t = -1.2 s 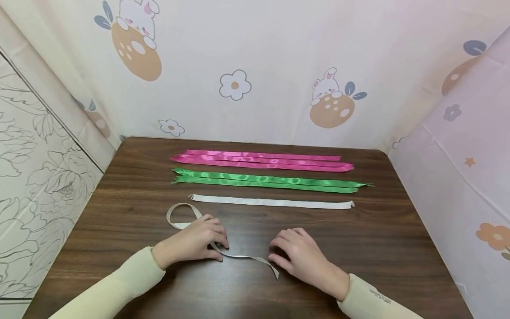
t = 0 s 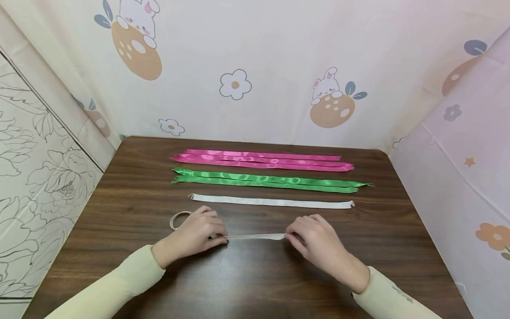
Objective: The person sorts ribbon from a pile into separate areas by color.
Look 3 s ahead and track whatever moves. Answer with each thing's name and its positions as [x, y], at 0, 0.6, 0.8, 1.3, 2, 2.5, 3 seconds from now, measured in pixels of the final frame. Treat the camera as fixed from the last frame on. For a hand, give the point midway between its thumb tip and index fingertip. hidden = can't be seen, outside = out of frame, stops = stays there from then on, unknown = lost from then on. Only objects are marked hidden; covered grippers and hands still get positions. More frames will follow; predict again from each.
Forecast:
white satin ribbon: [233, 237] [242, 218] [249, 212] [259, 207] [278, 198] [276, 203] [272, 208]
left hand: [233, 241] [221, 223] [216, 219] [208, 214] [191, 198] [193, 199] [195, 203]
right hand: [295, 237] [332, 216] [344, 211] [372, 204] [388, 201] [375, 206] [362, 212]

